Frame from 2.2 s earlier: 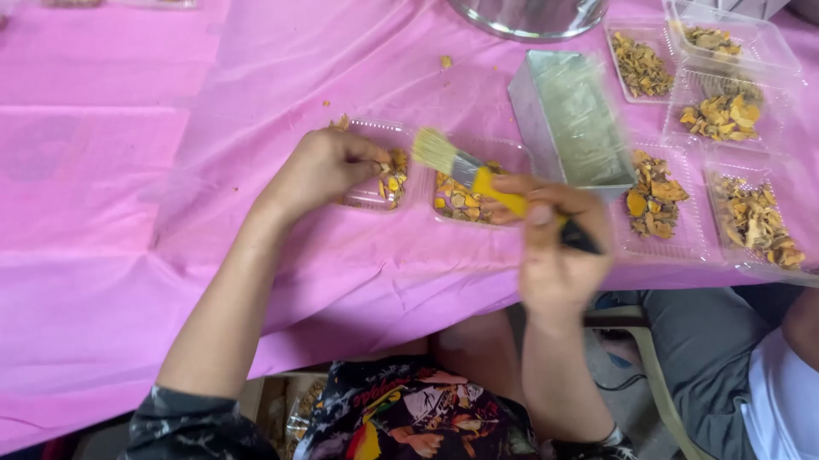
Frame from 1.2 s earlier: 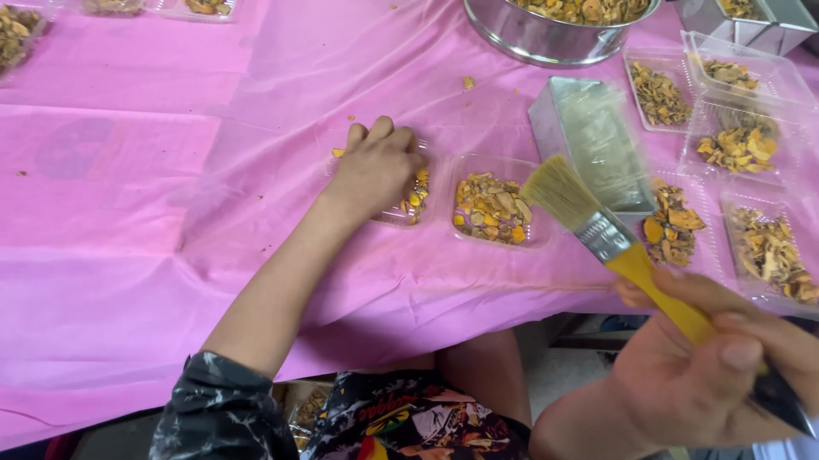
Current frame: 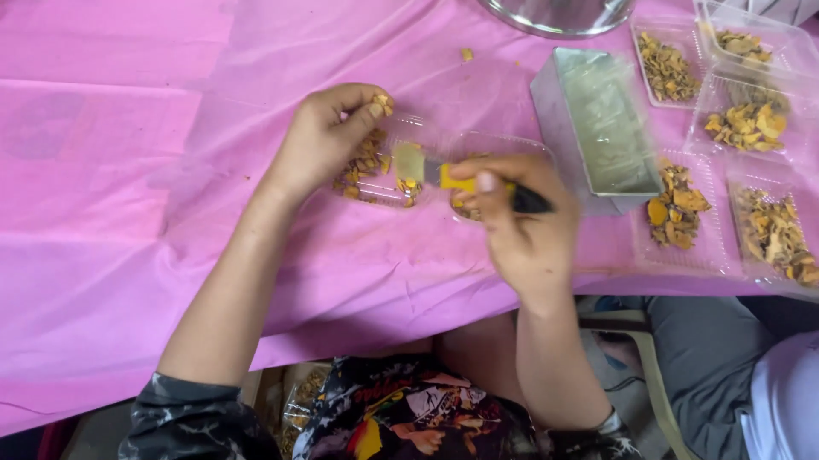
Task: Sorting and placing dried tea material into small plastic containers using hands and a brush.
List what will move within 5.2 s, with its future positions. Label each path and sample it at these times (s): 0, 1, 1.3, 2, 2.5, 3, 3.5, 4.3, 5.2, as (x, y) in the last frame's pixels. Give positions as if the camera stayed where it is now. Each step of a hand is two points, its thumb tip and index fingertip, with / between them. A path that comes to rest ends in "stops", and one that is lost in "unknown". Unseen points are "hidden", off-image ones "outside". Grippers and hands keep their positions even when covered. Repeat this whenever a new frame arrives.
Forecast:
yellow-handled paintbrush: (466, 179) (592, 227) (606, 252) (627, 277) (608, 275) (557, 232) (478, 201) (585, 241) (474, 187)
dried yellow tea slice: hidden hidden hidden hidden hidden (416, 151) (394, 98) hidden hidden
left hand: (382, 107)/(393, 110) (391, 157)/(383, 162) (327, 227)/(320, 213) (368, 226)/(377, 195) (396, 187)/(388, 184) (403, 158)/(395, 171) (390, 109)/(404, 101) (406, 173)/(403, 167) (407, 135)/(414, 132)
right hand: (483, 173)/(464, 173) (651, 245)/(642, 233) (669, 270)/(658, 256) (703, 307)/(689, 290) (669, 295)/(658, 282) (601, 243)/(592, 235) (496, 203)/(484, 206) (644, 261)/(633, 252) (487, 200)/(480, 202)

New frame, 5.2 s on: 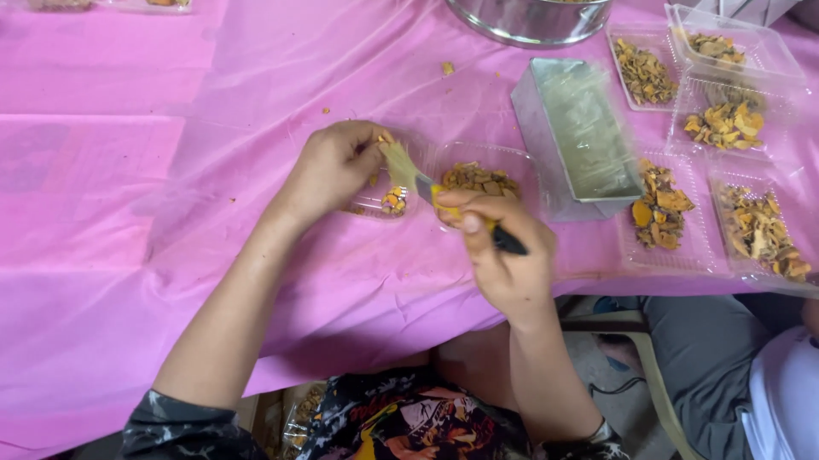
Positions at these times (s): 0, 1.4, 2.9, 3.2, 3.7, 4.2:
yellow-handled paintbrush: (448, 203) (529, 246) (472, 193) (504, 202) (539, 217) (519, 203)
left hand: (386, 152)/(393, 148) (393, 214)/(391, 193) (343, 150)/(346, 137) (354, 177)/(358, 158) (396, 195)/(397, 183) (390, 175)/(396, 165)
right hand: (461, 216)/(456, 217) (578, 264)/(566, 262) (496, 200)/(481, 201) (543, 215)/(531, 216) (591, 237)/(578, 232) (574, 229)/(557, 220)

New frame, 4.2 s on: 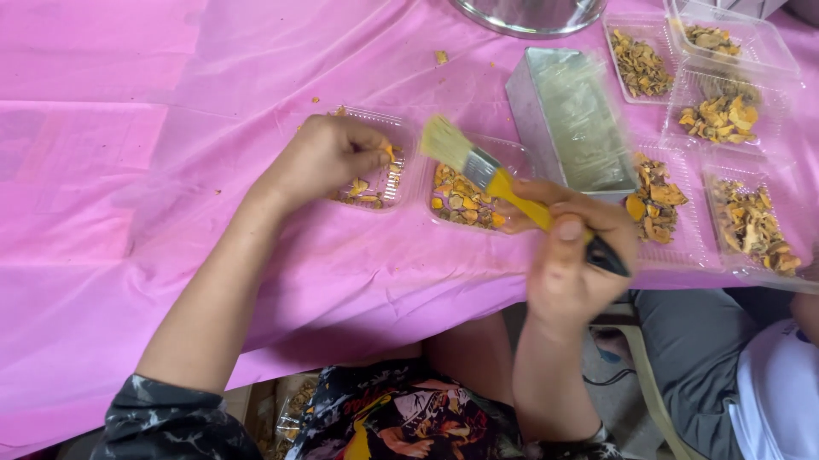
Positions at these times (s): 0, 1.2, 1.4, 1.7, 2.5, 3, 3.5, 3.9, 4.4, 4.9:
yellow-handled paintbrush: (514, 193) (521, 206) (523, 206) (524, 205) (478, 199) (500, 211) (482, 205) (444, 183) (504, 206) (545, 222)
dried yellow tea slice: hidden hidden hidden hidden hidden hidden (364, 175) (370, 148) hidden hidden
left hand: (383, 166)/(390, 155) (394, 192)/(393, 168) (392, 184)/(390, 176) (387, 167)/(391, 163) (317, 149)/(322, 129) (373, 200)/(366, 179) (358, 180)/(362, 171) (365, 160)/(374, 141) (313, 164)/(309, 159) (383, 138)/(382, 141)
right hand: (570, 219)/(553, 210) (561, 220)/(551, 221) (562, 222)/(554, 222) (564, 220)/(556, 221) (496, 212)/(486, 214) (534, 229)/(524, 230) (508, 220)/(498, 225) (464, 199)/(449, 199) (535, 217)/(525, 218) (591, 239)/(577, 237)

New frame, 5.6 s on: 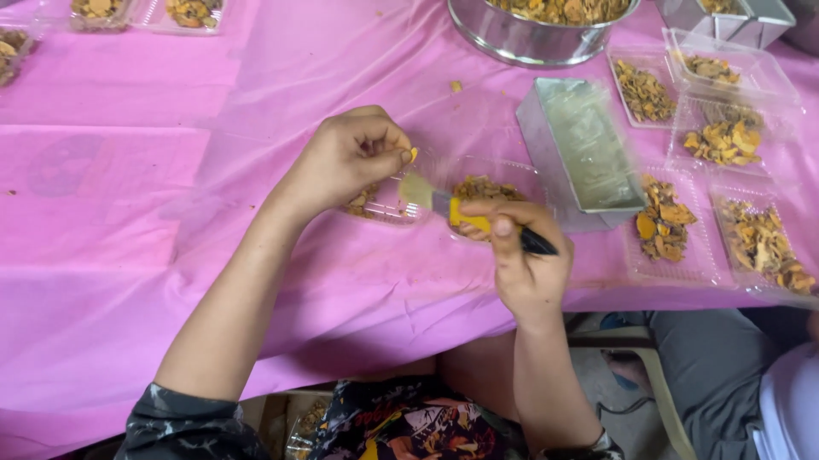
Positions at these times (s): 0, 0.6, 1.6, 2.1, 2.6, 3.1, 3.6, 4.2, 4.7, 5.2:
yellow-handled paintbrush: (470, 216) (557, 247) (592, 185) (593, 198) stops
small clear plastic bag: hidden hidden hidden (595, 137) (608, 129) (581, 83) (465, 155) (429, 176) (288, 191) (285, 178)
left hand: (403, 165)/(407, 159) (335, 156)/(325, 139) (308, 165)/(307, 154) (313, 165)/(316, 155) (315, 155)/(310, 150) (334, 122)/(297, 77) (475, 233)/(439, 99) (460, 186)/(436, 139) (335, 189)/(311, 193) (308, 217)/(271, 149)
right hand: (504, 217)/(493, 220) (603, 266)/(586, 263) (577, 206)/(587, 183) (592, 164)/(619, 161) (637, 113)/(640, 147) (661, 50)/(642, 64) (510, 129)/(484, 133) (434, 169)/(462, 191) (400, 213)/(400, 212) (351, 208)/(338, 172)

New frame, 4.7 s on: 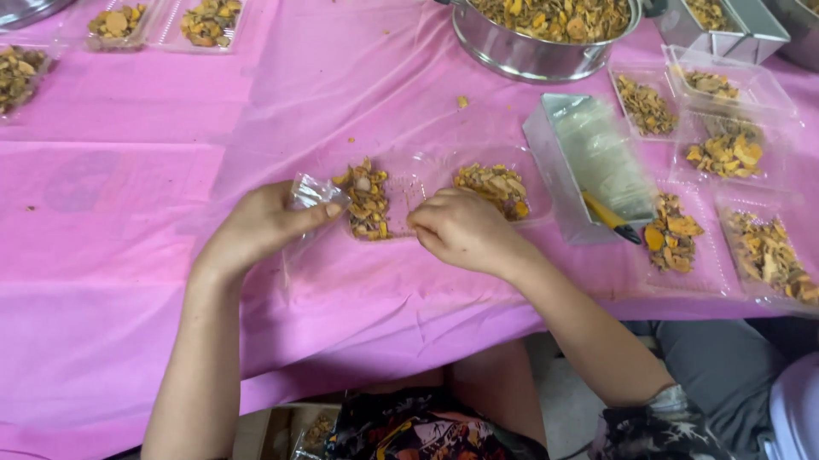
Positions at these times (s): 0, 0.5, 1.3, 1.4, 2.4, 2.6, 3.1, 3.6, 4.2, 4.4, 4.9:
small clear plastic bag: (311, 211) (307, 197) (360, 182) (362, 176) (284, 151) (261, 151) (337, 196) (362, 177) (367, 180) (365, 170) (347, 160)
pinch of dried tea slices: hidden (361, 203) (382, 179) (386, 169) (286, 112) hidden hidden hidden hidden hidden hidden
pinch of dried tea slices: hidden hidden hidden hidden hidden (365, 203) (372, 191) (390, 172) (380, 159) (374, 151) (352, 137)
left hand: (357, 209)/(332, 212) (329, 235)/(294, 169) (376, 220)/(354, 148) (375, 212)/(355, 144) (287, 123)/(299, 97) (272, 129)/(274, 107) (359, 235)/(332, 168) (385, 209)/(352, 147) (389, 203)/(354, 144) (393, 199)/(354, 136) (386, 176)/(344, 101)
right hand: (417, 231)/(416, 229) (368, 226)/(355, 191) (374, 192)/(369, 161) (375, 185)/(371, 152) (401, 154)/(366, 123) (372, 231)/(357, 180) (373, 199)/(357, 178) (394, 185)/(375, 157) (393, 160)/(361, 122) (383, 151)/(362, 122) (400, 101)/(363, 95)

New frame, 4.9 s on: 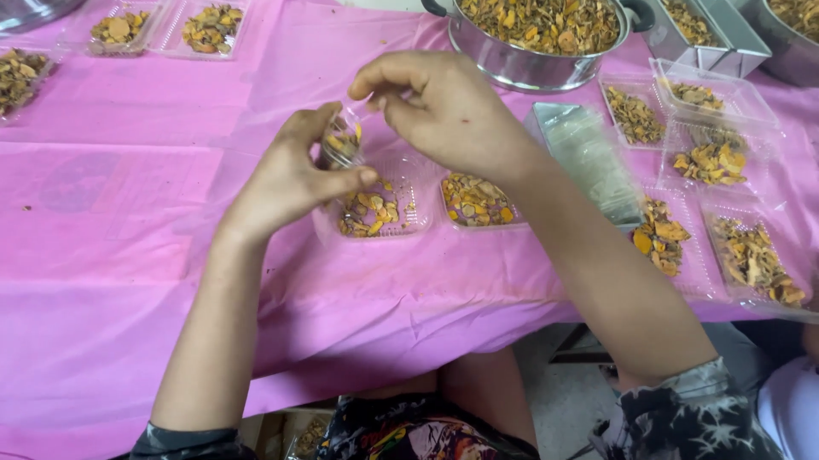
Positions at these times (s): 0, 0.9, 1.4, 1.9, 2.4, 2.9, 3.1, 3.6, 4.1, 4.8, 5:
small clear plastic bag: (337, 160) hidden hidden (557, 346) (402, 373) (289, 219) (291, 219) (316, 207) (339, 191) (329, 189) (278, 210)
pinch of dried tea slices: hidden hidden hidden hidden hidden hidden (347, 208) (363, 201) (363, 170) (347, 177) hidden
left hand: (375, 176)/(334, 103) (330, 258)/(402, 161) (132, 429)/(198, 309) (289, 389)/(336, 331) (411, 371)/(454, 315) (323, 243)/(287, 185) (316, 252)/(288, 185) (331, 246)/(300, 182) (352, 226)/(327, 168) (347, 217)/(345, 179) (280, 208)/(309, 170)
right hand: (388, 103)/(352, 95) (657, 344)/(616, 333) (620, 380)/(619, 363) (547, 377)/(576, 386) (412, 361)/(415, 340) (352, 233)/(342, 175) (348, 235)/(335, 192) (365, 207)/(352, 198) (366, 179)/(351, 150) (356, 155)/(337, 136) (382, 175)/(361, 159)

